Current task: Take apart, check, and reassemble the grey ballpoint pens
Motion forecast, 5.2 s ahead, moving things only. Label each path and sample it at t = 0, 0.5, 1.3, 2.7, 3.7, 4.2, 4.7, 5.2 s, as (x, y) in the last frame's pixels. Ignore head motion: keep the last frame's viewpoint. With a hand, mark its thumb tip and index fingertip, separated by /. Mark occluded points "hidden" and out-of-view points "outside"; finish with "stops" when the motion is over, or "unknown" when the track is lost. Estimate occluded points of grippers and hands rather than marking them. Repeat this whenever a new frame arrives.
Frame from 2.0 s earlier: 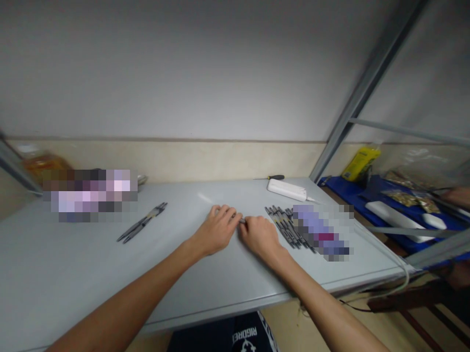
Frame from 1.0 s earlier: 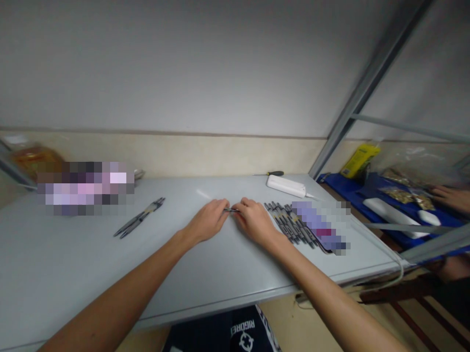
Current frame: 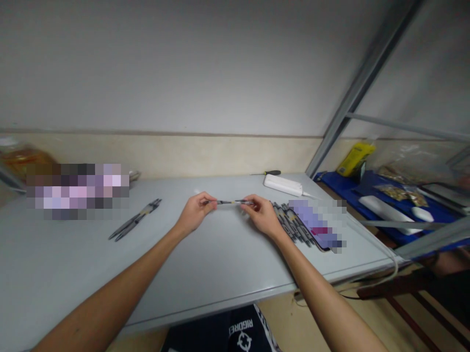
left hand: (219, 203)/(216, 203) (217, 198)/(215, 205) (213, 196)/(211, 199) (215, 198)/(214, 201) (224, 207)/(221, 204) (221, 203)/(217, 202) (221, 203)/(217, 202) (219, 199)/(216, 202)
right hand: (242, 204)/(242, 202) (245, 204)/(245, 198) (259, 194)/(261, 192) (253, 197)/(254, 194) (249, 196)/(250, 215) (249, 197)/(249, 211) (244, 203)/(244, 209) (241, 207)/(241, 197)

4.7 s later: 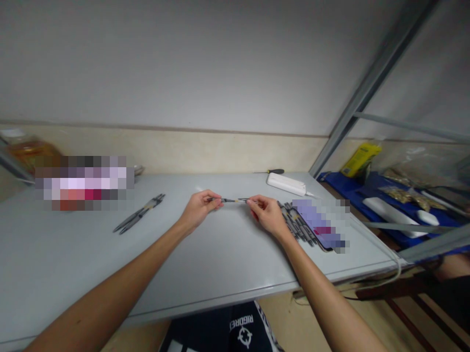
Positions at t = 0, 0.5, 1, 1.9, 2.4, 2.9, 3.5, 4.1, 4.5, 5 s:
grey ballpoint pen: (235, 200) (235, 199) (236, 203) (234, 204) (235, 199) (241, 203) (243, 205) (258, 198) (260, 195) (262, 195)
left hand: (224, 201)/(220, 200) (222, 196)/(219, 200) (226, 202)/(221, 201) (222, 203)/(222, 203) (225, 201)/(220, 200) (222, 203)/(227, 207) (227, 212)/(235, 212) (234, 221)/(239, 206) (225, 209)/(226, 205) (225, 210)/(225, 208)
right hand: (247, 201)/(247, 206) (244, 205)/(244, 195) (246, 201)/(248, 212) (246, 203)/(248, 212) (248, 200)/(247, 197) (252, 200)/(255, 211) (254, 197)/(259, 208) (272, 170)/(266, 183) (269, 165)/(271, 182) (268, 164)/(271, 181)

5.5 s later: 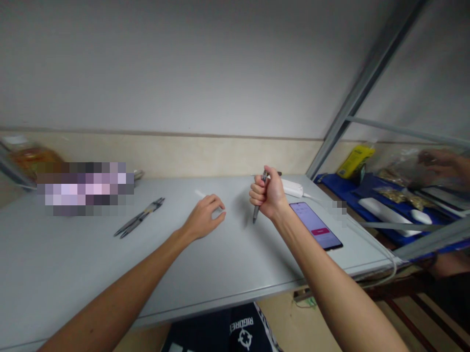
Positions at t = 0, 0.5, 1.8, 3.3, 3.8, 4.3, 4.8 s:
grey ballpoint pen: (260, 197) (258, 203) (268, 215) hidden hidden (267, 216) (267, 216)
grey ballpoint pen: (142, 221) (142, 221) (142, 221) (142, 221) (146, 220) (229, 209) (232, 202)
left hand: (224, 212)/(225, 211) (224, 213)/(224, 211) (221, 210)/(223, 210) (180, 200)/(184, 196) (179, 200)/(186, 198) (225, 213)/(230, 205) (218, 204)/(221, 201)
right hand: (262, 169)/(267, 185) (258, 173)/(261, 187) (263, 207)/(270, 198) (240, 216)/(239, 206) (240, 215)/(239, 207) (232, 220)/(230, 207) (243, 206)/(242, 207)

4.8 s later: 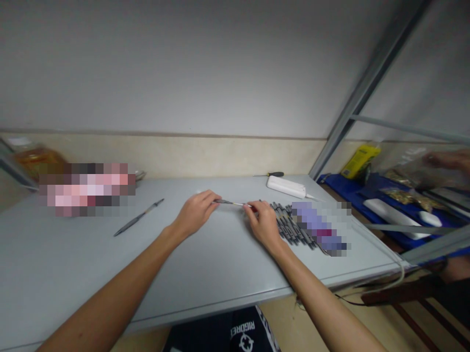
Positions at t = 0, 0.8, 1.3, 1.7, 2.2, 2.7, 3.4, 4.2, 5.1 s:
grey ballpoint pen: (232, 203) (235, 215) (224, 225) (227, 222) (223, 215) (225, 210) (226, 207) (228, 203) (232, 199)
left hand: (219, 205)/(221, 202) (228, 215)/(237, 211) (223, 211)/(220, 220) (219, 214)/(220, 221) (222, 216)/(220, 217) (221, 207)/(221, 214) (221, 204)/(217, 205) (216, 200)/(211, 201) (215, 199)/(211, 197)
right hand: (244, 207)/(243, 208) (231, 221)/(243, 229) (220, 237)/(232, 235) (225, 225)/(229, 234) (229, 214)/(231, 214) (231, 213)/(233, 213) (236, 211)/(233, 210) (242, 203)/(244, 204) (245, 200)/(247, 196)

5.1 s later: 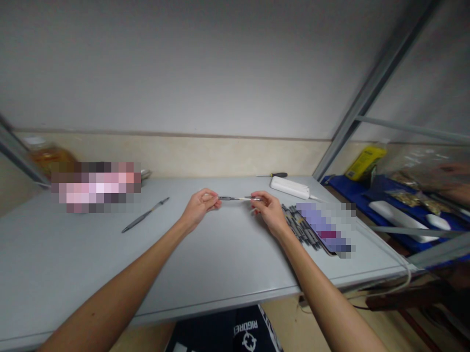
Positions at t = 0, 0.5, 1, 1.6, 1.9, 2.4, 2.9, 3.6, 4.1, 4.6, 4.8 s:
right hand: (250, 200)/(251, 196) (257, 196)/(259, 191) (264, 193)/(266, 189) (260, 195)/(262, 190) (252, 199)/(253, 194) (250, 200)/(250, 195) (254, 193)/(253, 212) (251, 196)/(250, 201) (250, 198)/(249, 199) (248, 200)/(248, 198) (248, 200)/(246, 208)

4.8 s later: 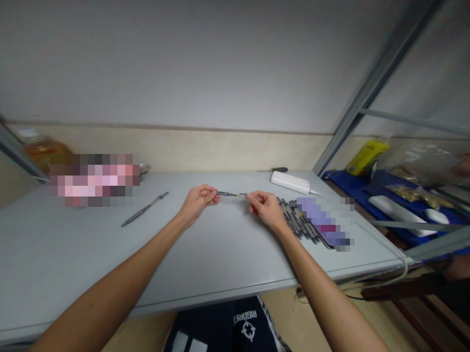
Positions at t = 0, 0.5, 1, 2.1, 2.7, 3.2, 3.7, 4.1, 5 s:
grey ballpoint pen: (235, 195) (236, 196) (236, 197) (236, 200) (236, 200) (257, 197) (263, 198) (261, 201) (259, 202)
left hand: (219, 192)/(216, 192) (220, 191)/(216, 193) (220, 192)/(215, 195) (226, 201)/(227, 203) (225, 199)/(227, 201) (238, 210)/(238, 204) (233, 205)/(233, 208) stops
right hand: (247, 194)/(245, 202) (247, 196)/(245, 195) (244, 199)/(244, 201) (244, 196)/(245, 207) (245, 195)/(247, 208) (265, 174)/(262, 180) (268, 166)/(269, 183) (263, 173)/(266, 185) (260, 176)/(262, 187)

